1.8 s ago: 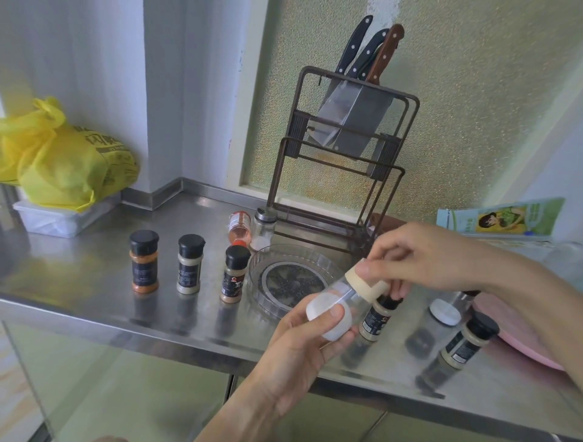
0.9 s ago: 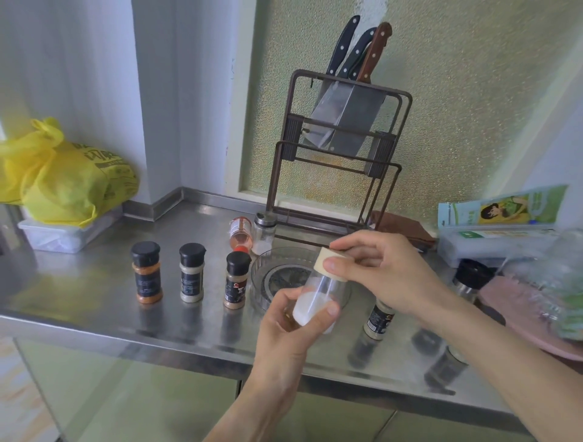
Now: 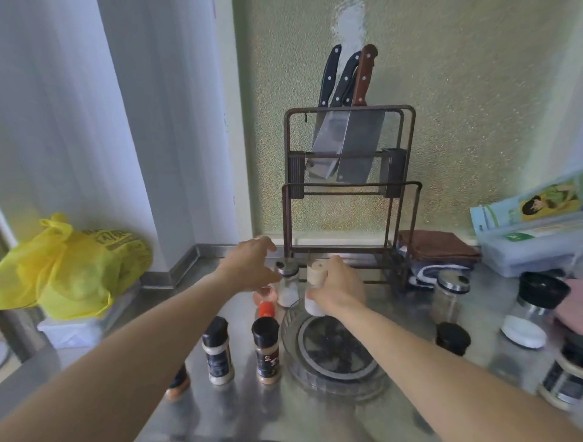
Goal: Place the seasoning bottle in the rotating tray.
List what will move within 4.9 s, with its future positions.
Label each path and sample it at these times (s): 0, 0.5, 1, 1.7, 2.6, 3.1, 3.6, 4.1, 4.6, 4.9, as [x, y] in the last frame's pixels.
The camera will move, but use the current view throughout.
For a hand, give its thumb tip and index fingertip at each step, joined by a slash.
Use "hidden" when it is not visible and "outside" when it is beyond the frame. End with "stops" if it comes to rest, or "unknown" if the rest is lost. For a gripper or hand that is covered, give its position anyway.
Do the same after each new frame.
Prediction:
beige-capped seasoning bottle: [316, 287] [313, 294] [319, 291] [346, 291] [346, 297] stops
steel-lidded shaker of white seasoning: [288, 283] [288, 282] [289, 275] [318, 293] [323, 305] [316, 297] stops
steel-lidded shaker of brown seasoning: [448, 297] [448, 297] [448, 297] [448, 297] [413, 275] [371, 305] [367, 301] stops
black-topped glass salt grinder: [533, 310] [533, 310] [533, 310] [533, 310] [533, 310] [533, 310] [544, 311] [537, 304] [411, 289] [391, 323]
left hand: [281, 275]/[273, 248] [290, 281]/[276, 263] [295, 274]/[279, 252] [323, 294]/[311, 263] [333, 262]/[348, 256] [324, 275]/[347, 269] [470, 277]/[465, 268] [521, 293]/[519, 300] [387, 265]/[390, 265] [360, 299]/[364, 305]
right hand: [309, 288]/[326, 271] [305, 298]/[322, 277] [314, 295]/[329, 279] [344, 294]/[358, 282] [410, 272]/[414, 245] [370, 299]/[375, 276] [541, 284]/[549, 252] [528, 298]/[547, 271] [401, 288]/[415, 245] [381, 320]/[390, 277]

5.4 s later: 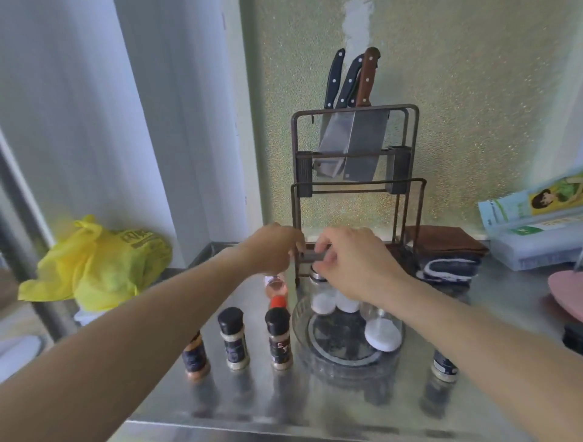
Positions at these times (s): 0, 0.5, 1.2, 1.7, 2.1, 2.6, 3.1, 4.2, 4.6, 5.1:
red-nozzle squeeze bottle: [276, 289] [282, 280] [294, 265] [308, 299] [311, 270] stops
black-capped jar with red-marked label: [280, 338] [280, 338] [280, 338] [280, 338] [280, 338] [307, 313] [305, 323] [310, 321] stops
black-capped jar of white powder: [234, 338] [234, 338] [234, 338] [234, 338] [234, 338] [234, 338] [234, 338] [328, 338] [329, 343] [329, 343]
black-capped jar of orange spice: [195, 357] [195, 357] [195, 357] [195, 357] [195, 357] [195, 357] [195, 357] [195, 357] [195, 357] [311, 311]
left hand: [282, 250]/[304, 247] [263, 290]/[282, 274] [299, 268]/[290, 241] [312, 304]/[303, 281] [268, 320]/[276, 298] [304, 300]/[302, 283] [265, 306]/[276, 282] [322, 322]/[326, 301] [177, 319]/[175, 315] [312, 276]/[306, 266]
right hand: [314, 265]/[318, 253] [269, 298]/[270, 284] [286, 230]/[290, 232] [307, 266]/[310, 273] [284, 320]/[284, 298] [300, 305]/[311, 279] [304, 307]/[306, 284] [321, 347]/[334, 326] [211, 361]/[226, 328] [297, 310]/[313, 293]

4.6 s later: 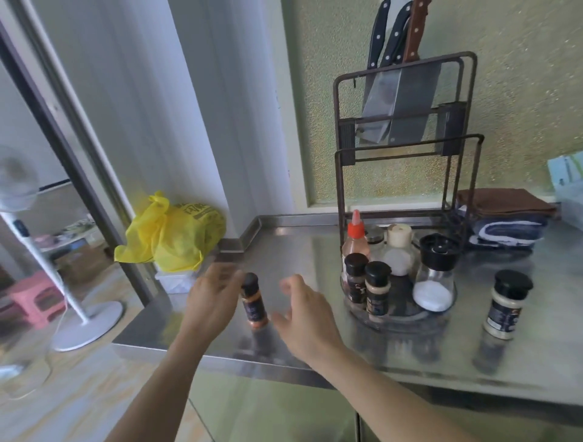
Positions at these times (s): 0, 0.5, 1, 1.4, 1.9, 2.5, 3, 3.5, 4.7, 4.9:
black-capped jar of orange spice: [253, 301] [367, 261] [402, 295] [396, 294] [389, 294] stops
black-capped jar of beige spice: [506, 304] [506, 304] [506, 304] [506, 304] [466, 240] [381, 249] stops
black-capped jar of beige spice: outside outside outside outside outside outside outside outside [412, 245] [408, 269]
left hand: [240, 274]/[237, 272] [366, 225]/[359, 218] [404, 270]/[389, 271] [436, 265]/[440, 251] [360, 248]/[373, 241] [362, 243]/[385, 237] [513, 236]/[538, 225] outside [385, 223]/[402, 211] [382, 241]/[391, 239]
right hand: [272, 310]/[282, 283] [351, 259]/[365, 245] [394, 299]/[403, 291] [499, 294]/[530, 272] [455, 250]/[481, 205] [386, 252]/[386, 238] [560, 223]/[559, 209] outside [420, 221]/[425, 213] [412, 243]/[408, 234]

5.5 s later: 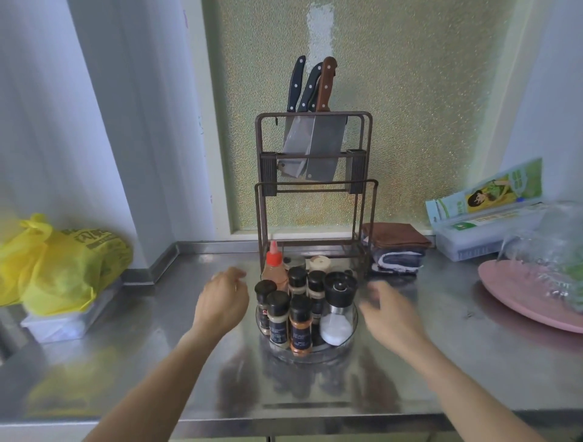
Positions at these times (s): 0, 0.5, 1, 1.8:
clear round rotating tray: [306, 337] [307, 339] [256, 327] [202, 282]
left hand: [237, 283]/[244, 274] [260, 330]/[273, 315] [208, 323]/[221, 304] [164, 286]/[179, 274]
right hand: [361, 301]/[364, 288] [344, 338]/[345, 309] [293, 316]/[290, 299] [230, 267]/[232, 260]

